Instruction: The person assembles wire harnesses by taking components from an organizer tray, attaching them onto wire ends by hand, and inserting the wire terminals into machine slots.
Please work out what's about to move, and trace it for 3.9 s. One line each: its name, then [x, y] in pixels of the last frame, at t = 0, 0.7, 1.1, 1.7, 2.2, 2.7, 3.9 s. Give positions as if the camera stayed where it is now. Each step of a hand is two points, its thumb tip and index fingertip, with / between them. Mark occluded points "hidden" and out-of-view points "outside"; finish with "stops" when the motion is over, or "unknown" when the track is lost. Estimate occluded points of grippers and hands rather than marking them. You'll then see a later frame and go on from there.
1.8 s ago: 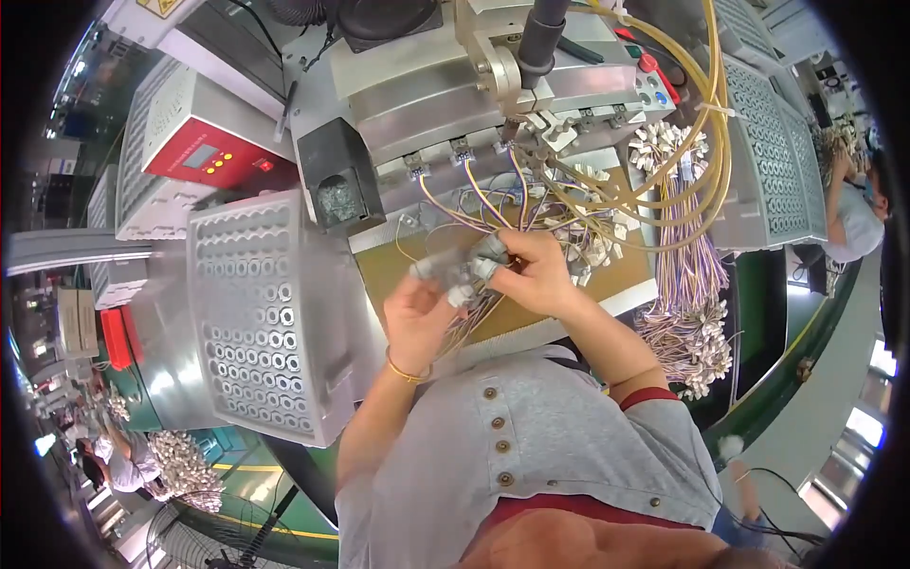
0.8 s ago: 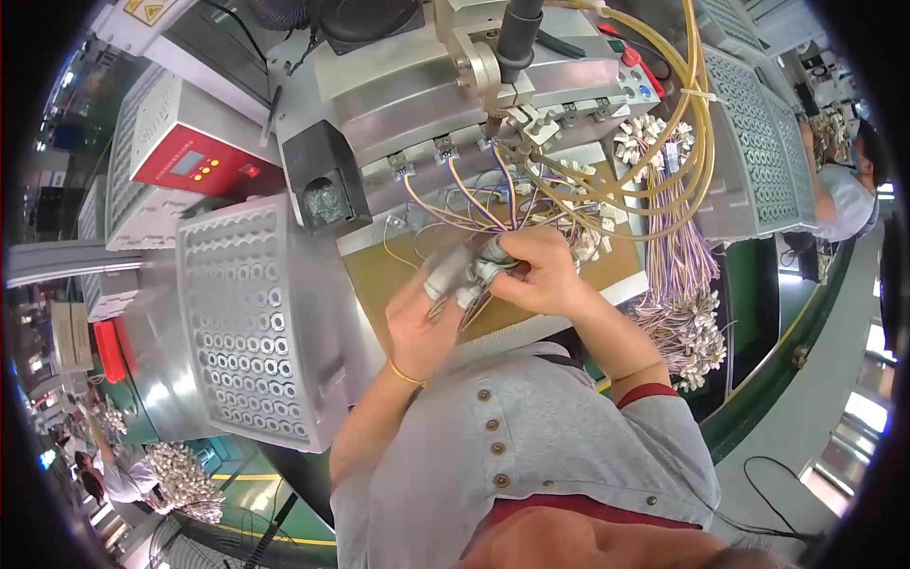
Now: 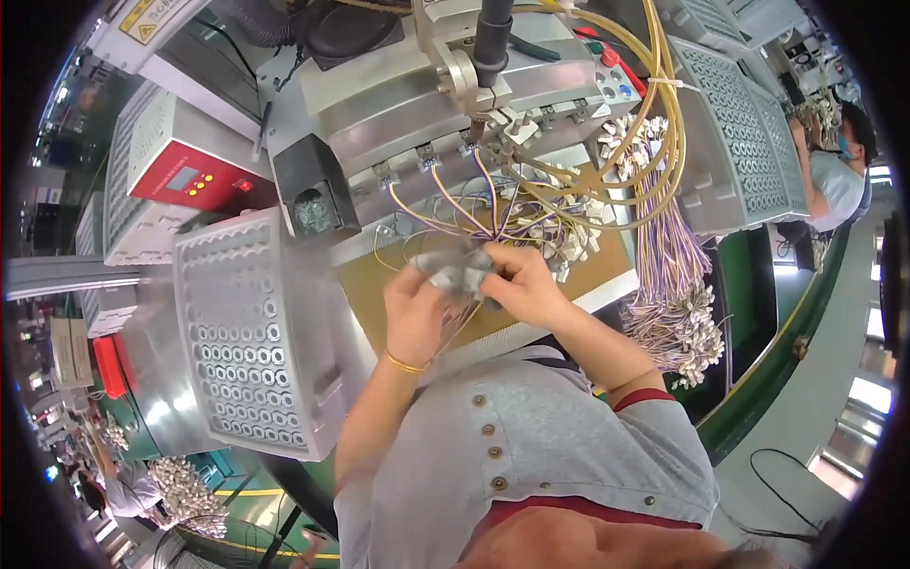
purple and yellow wire harness: [503, 248] [560, 185] [551, 181] [521, 171] stops
purple and yellow wire harness: hidden hidden hidden [457, 280] [464, 265] [450, 280] [482, 253]
small ring component: [462, 275] [559, 149] [549, 141] hidden hidden hidden hidden
small ring component: hidden hidden hidden [371, 306] [380, 312] [405, 299] [425, 290]
left hand: [451, 278]/[454, 258] [429, 249]/[442, 219] [391, 237]/[407, 217] [377, 314]/[375, 295] [386, 320]/[379, 295] [388, 316]/[379, 286] [418, 303]/[410, 268]
right hand: [475, 278]/[478, 278] [567, 151]/[565, 153] [558, 138]/[548, 145] [432, 309]/[418, 297] [446, 290]/[431, 262] [437, 305]/[428, 293] [446, 288]/[450, 279]

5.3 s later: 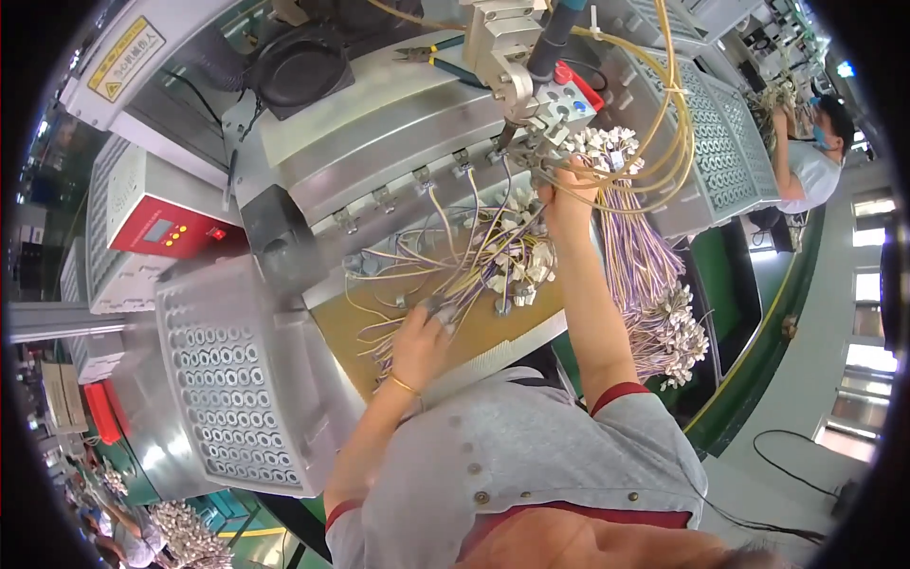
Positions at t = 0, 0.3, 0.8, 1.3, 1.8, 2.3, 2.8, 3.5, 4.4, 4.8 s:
purple and yellow wire harness: [535, 220] [536, 210] [507, 187] [507, 187] [507, 187] [507, 187] [507, 187] [507, 187] [507, 187] hidden
purple and yellow wire harness: hidden hidden hidden [430, 306] [458, 276] [435, 290] [435, 290] [430, 285] [410, 256] [388, 257]
small ring component: hidden hidden hidden hidden [183, 342] [346, 334] [390, 327] [389, 304] [361, 219] hidden
left hand: [441, 328]/[446, 311] [365, 329]/[365, 311] [356, 340]/[357, 324] [364, 353]/[358, 336] [192, 340]/[181, 346] [343, 342]/[333, 317] [385, 344]/[370, 314] [388, 325]/[381, 292] [341, 347]/[338, 329] [313, 348]/[306, 328]
right hand: [557, 161]/[564, 166] [565, 147]/[558, 145] [486, 268]/[476, 255] [390, 338]/[389, 327] [425, 298]/[426, 288] [399, 314]/[401, 307] [399, 324]/[400, 318] [394, 314]/[390, 308] [377, 230]/[383, 241] [377, 336]/[375, 326]

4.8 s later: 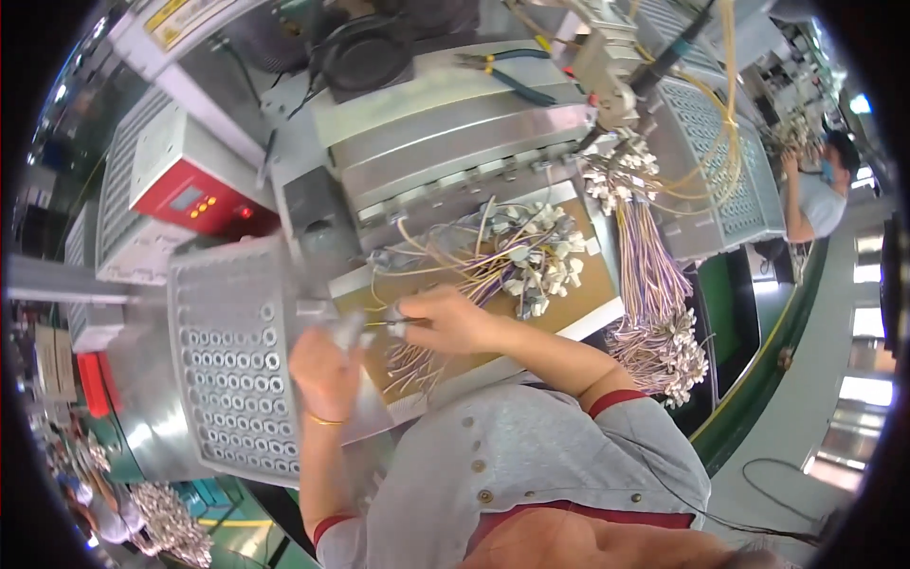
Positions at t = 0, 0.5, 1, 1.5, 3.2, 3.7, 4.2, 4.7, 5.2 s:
purple and yellow wire harness: [452, 302] [471, 295] [454, 298] [447, 292] [472, 247] hidden hidden hidden hidden
small ring component: hidden [197, 316] [335, 323] [393, 329] hidden hidden hidden hidden hidden
small ring component: hidden hidden hidden hidden hidden hidden [218, 320] [375, 329] [410, 331]
left hand: [339, 339]/[336, 317] [205, 315]/[195, 320] [332, 331]/[319, 307] [393, 342]/[379, 311] [363, 322]/[362, 300] [369, 351]/[371, 333] [223, 319]/[210, 314] [380, 339]/[370, 311] [407, 345]/[392, 314]
right hand: [408, 331]/[407, 321] [403, 319]/[403, 311] [402, 318]/[405, 312] [413, 321]/[418, 312] [459, 210]/[459, 211] [414, 335]/[407, 324] [437, 321]/[422, 316] [423, 317]/[412, 314] [427, 330]/[425, 324]

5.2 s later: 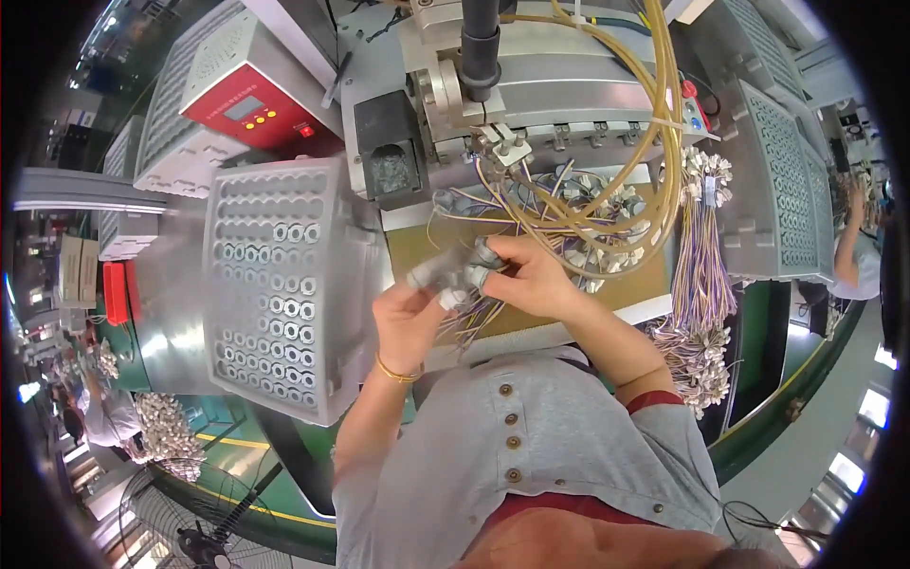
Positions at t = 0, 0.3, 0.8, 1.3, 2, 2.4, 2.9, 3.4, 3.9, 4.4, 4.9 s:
purple and yellow wire harness: [526, 248] [528, 250] [534, 248] [530, 254] [564, 228] [580, 207] [570, 206] [568, 199] [566, 192] [564, 184] [564, 184]
small ring component: [462, 277] [469, 269] [475, 277] [481, 273] [523, 209] hidden hidden hidden hidden hidden hidden
small ring component: hidden hidden hidden hidden hidden hidden hidden hidden [310, 232] [484, 267] [497, 267]
left hand: [457, 291]/[448, 255] [459, 286]/[454, 255] [466, 295]/[461, 259] [468, 288]/[469, 258] [499, 273]/[501, 246] [493, 294]/[505, 282] [431, 290]/[444, 268] [398, 270]/[397, 252] [320, 241]/[311, 216] [481, 283]/[475, 244] [482, 269]/[485, 251]
right hand: [480, 280]/[479, 273] [483, 277]/[493, 271] [488, 280]/[499, 272] [490, 285]/[508, 275] [531, 221]/[524, 218] [584, 167]/[588, 178] [568, 154]/[563, 162] [520, 278]/[514, 270] [508, 264]/[506, 251] [508, 275]/[525, 266] [510, 276]/[521, 273]

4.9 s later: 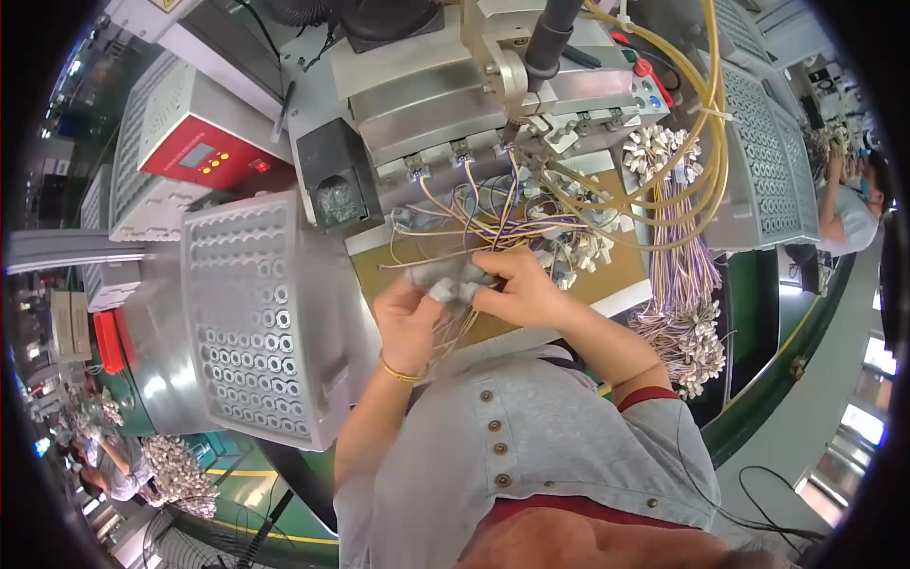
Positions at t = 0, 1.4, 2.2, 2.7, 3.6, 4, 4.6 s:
purple and yellow wire harness: [515, 256] hidden hidden [559, 174] stops
purple and yellow wire harness: hidden hidden [500, 242] [506, 246] [513, 244] [525, 261] [508, 256]
small ring component: hidden hidden [265, 275] [433, 280] [455, 281] [460, 276] [452, 273]
left hand: [444, 286]/[445, 266] [379, 292]/[378, 272] [277, 279]/[262, 261] [432, 297]/[418, 257] [445, 298]/[437, 261] [444, 287]/[443, 267] [441, 280]/[445, 262]
right hand: [471, 290]/[482, 284] [548, 215]/[548, 196] [446, 264]/[450, 253] [453, 280]/[459, 274] [473, 276]/[486, 274] [484, 283]/[480, 275] [654, 122]/[656, 100]

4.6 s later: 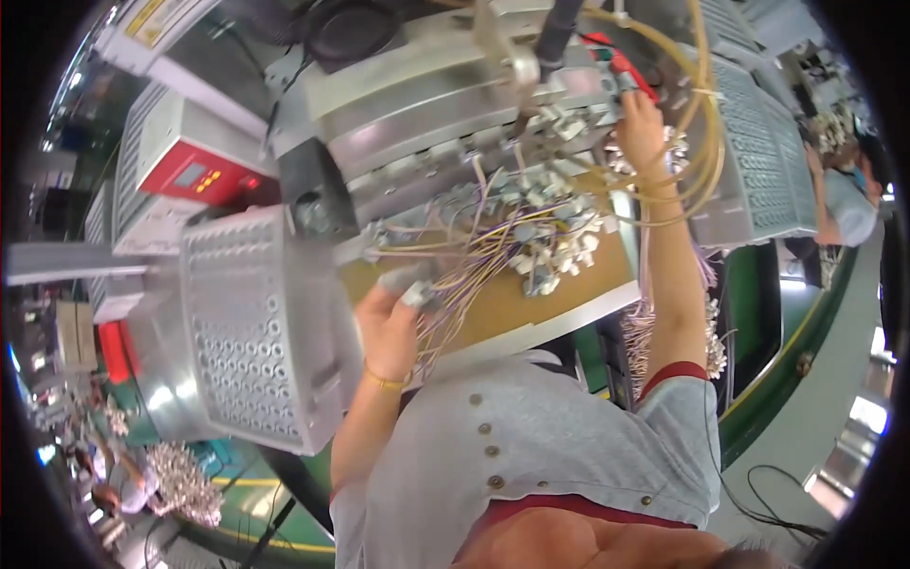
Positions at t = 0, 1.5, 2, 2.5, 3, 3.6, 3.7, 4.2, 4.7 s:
purple and yellow wire harness: [476, 263] [540, 210] hidden hidden hidden hidden hidden hidden hidden
purple and yellow wire harness: hidden hidden hidden [447, 285] [450, 283] [443, 269] [452, 266] [461, 267] [472, 270]
small ring component: hidden hidden hidden hidden [236, 289] [339, 308] [380, 304] [409, 309] [410, 300]
left hand: [412, 289]/[415, 273] [472, 312]/[476, 299] [428, 316]/[433, 300] [362, 335]/[358, 315] [246, 301]/[233, 292] [333, 315]/[323, 286] [378, 320]/[366, 289] [402, 327]/[388, 291] [403, 308]/[405, 286]
right hand: [626, 117]/[626, 95] [554, 150]/[551, 148] [565, 191]/[560, 181] [405, 318]/[407, 309] [422, 306]/[417, 301] [407, 298]/[401, 290] [410, 299]/[411, 293] [420, 310]/[440, 301] [431, 306]/[440, 301]

